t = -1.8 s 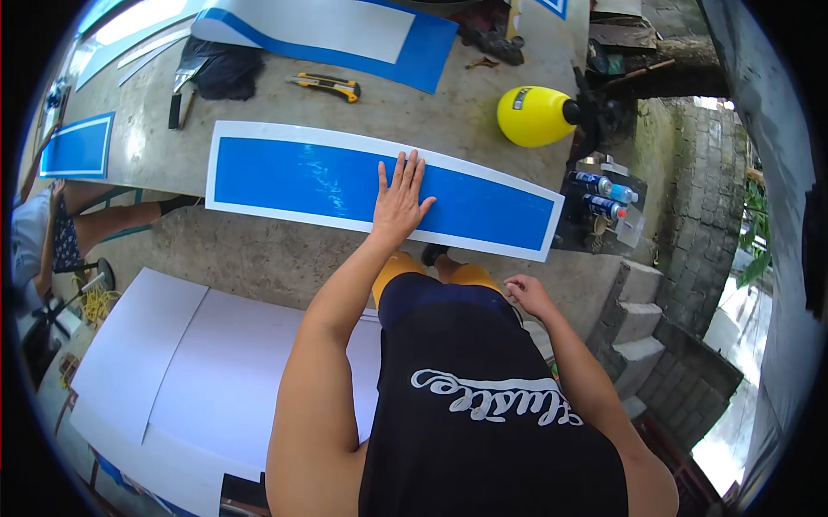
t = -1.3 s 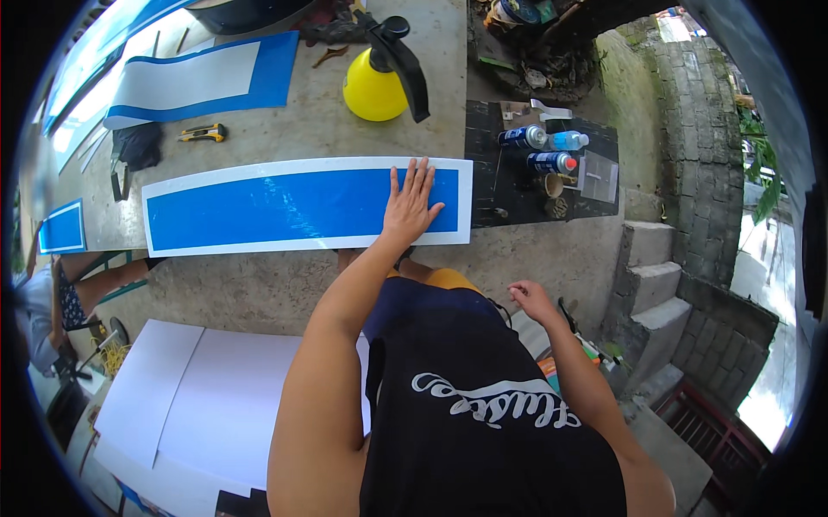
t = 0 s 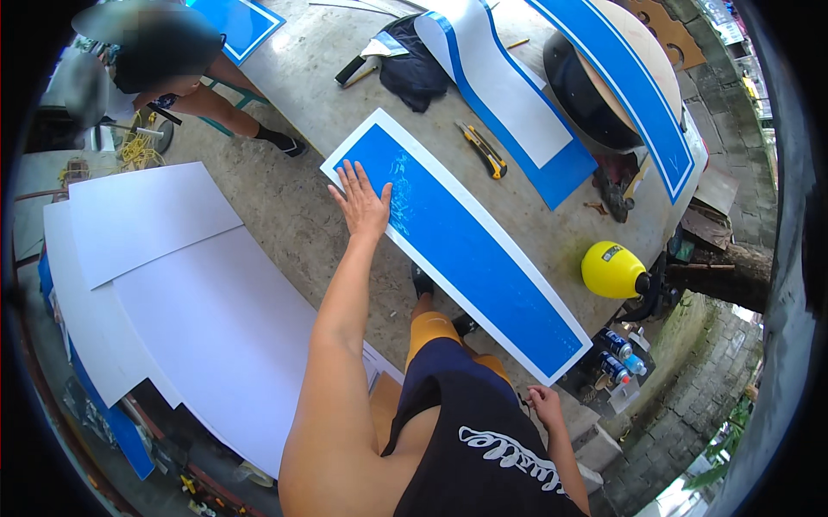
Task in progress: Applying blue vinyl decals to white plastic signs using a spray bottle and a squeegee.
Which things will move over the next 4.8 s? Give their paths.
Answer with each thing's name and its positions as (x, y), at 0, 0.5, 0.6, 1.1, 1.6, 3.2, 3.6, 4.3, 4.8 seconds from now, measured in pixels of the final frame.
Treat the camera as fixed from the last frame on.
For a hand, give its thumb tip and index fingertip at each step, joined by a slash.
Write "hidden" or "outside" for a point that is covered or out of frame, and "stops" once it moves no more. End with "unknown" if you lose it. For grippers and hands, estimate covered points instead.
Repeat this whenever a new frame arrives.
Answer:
right hand: (532, 391)/(528, 389) (528, 384)/(524, 383) (527, 384)/(523, 383) (548, 379)/(547, 375) (558, 380)/(557, 373) (538, 344)/(540, 342) (537, 346)/(542, 343) (539, 347)/(544, 341) (548, 345)/(553, 338)

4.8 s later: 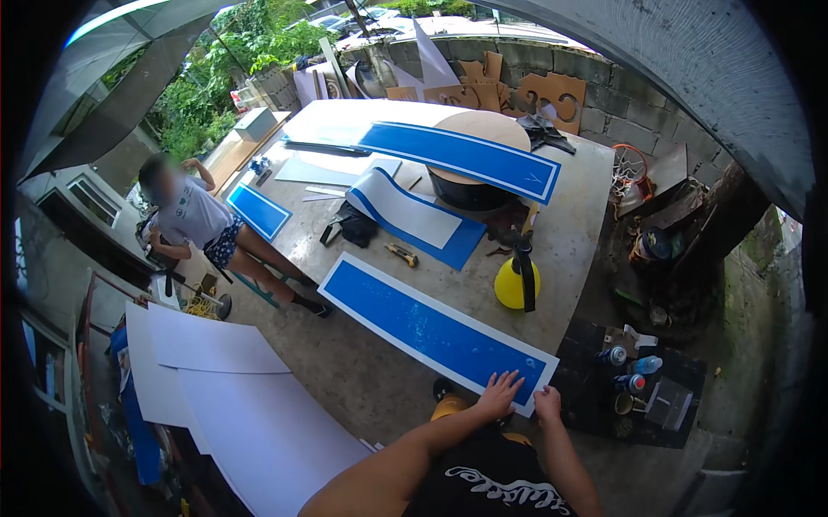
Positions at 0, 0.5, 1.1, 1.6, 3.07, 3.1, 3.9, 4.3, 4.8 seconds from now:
plain blue vinyl decal strip: (430, 332) (430, 332) (430, 332) (430, 330) (405, 316) stops
left hand: (512, 408)/(523, 377) (507, 407)/(520, 378) (507, 406)/(519, 378) (506, 408)/(518, 377) (444, 339)/(445, 343) (443, 338)/(445, 342) (427, 327)/(429, 332) stops
right hand: (535, 392)/(545, 387) (535, 390)/(546, 383) (526, 387)/(533, 384) (529, 385)/(527, 386) (459, 339)/(464, 331) (453, 331)/(458, 323) (255, 67)/(245, 65) (270, 72)/(258, 71) (235, 46)/(223, 47)

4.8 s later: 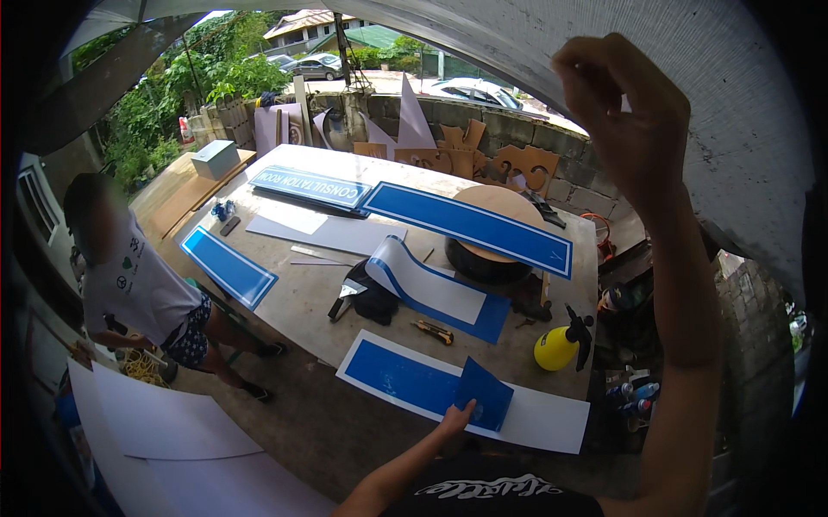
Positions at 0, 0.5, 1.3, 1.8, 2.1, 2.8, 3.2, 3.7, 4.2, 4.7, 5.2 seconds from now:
plain blue vinyl decal strip: (432, 386) (431, 386) (430, 389) (431, 389) (430, 389) (429, 389) (432, 390) (432, 392) (436, 392) (438, 392) (456, 396)
left hand: (475, 400)/(472, 403) (476, 402)/(473, 405) (476, 400)/(474, 405) (477, 399)/(476, 405) (476, 401)/(474, 403) (478, 401)/(476, 404) (478, 402)/(475, 405) (480, 407)/(475, 405) (478, 406)/(478, 410) (493, 406)/(489, 407) (517, 400)/(507, 398)
right hand: (562, 87)/(566, 79) (593, 121)/(598, 111) (617, 123)/(618, 112) (643, 139)/(645, 131) (642, 152)/(643, 142) (676, 134)/(675, 124) (685, 152)/(687, 145) (693, 183)/(700, 178) (730, 147)/(735, 144) (772, 197)/(778, 194) (637, 351)/(640, 349)

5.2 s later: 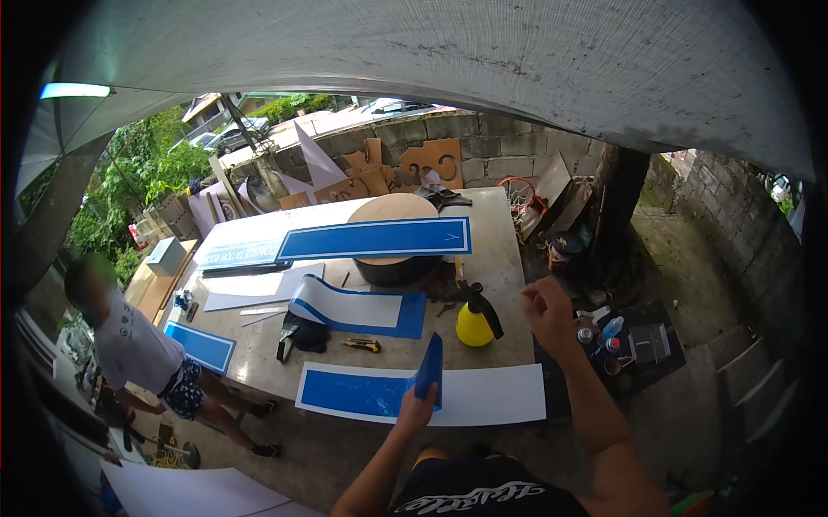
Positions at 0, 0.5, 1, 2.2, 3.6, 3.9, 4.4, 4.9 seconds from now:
plain blue vinyl decal strip: (388, 394) (425, 353) (444, 329) (401, 373) (419, 404) (418, 404) stops
left hand: (435, 384)/(431, 383) (440, 348)/(430, 354) (395, 299)/(376, 284) (225, 323)/(237, 316) (332, 401)/(327, 405) (325, 402)/(318, 405) (322, 401)/(315, 403) (312, 402)/(308, 403)
right hand: (526, 300)/(528, 297) (448, 391)/(444, 399) (463, 382)/(451, 390) (519, 391)/(518, 386) (557, 387)/(563, 387) (558, 384)/(565, 383) (558, 387)/(563, 387) (544, 403)/(549, 405)

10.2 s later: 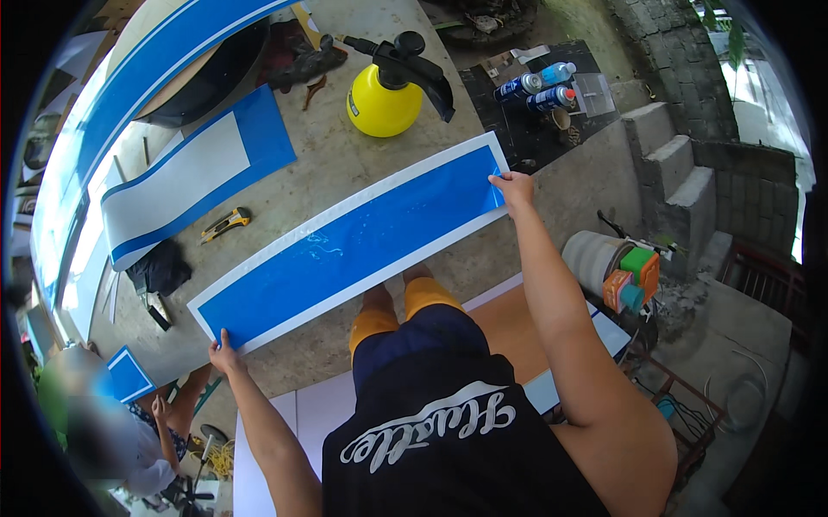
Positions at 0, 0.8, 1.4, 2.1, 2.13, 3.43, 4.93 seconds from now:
left hand: (223, 327)/(218, 336) (221, 327)/(218, 335) (221, 330)/(221, 336) (231, 318)/(231, 329) (231, 319)/(230, 331) (261, 322)/(241, 313) (460, 228)/(460, 198)
right hand: (489, 178)/(495, 179) (501, 182)/(506, 184) (494, 185)/(507, 180) (512, 173)/(523, 164) (512, 173)/(522, 163) (513, 197)/(527, 187) (519, 188)/(518, 181)

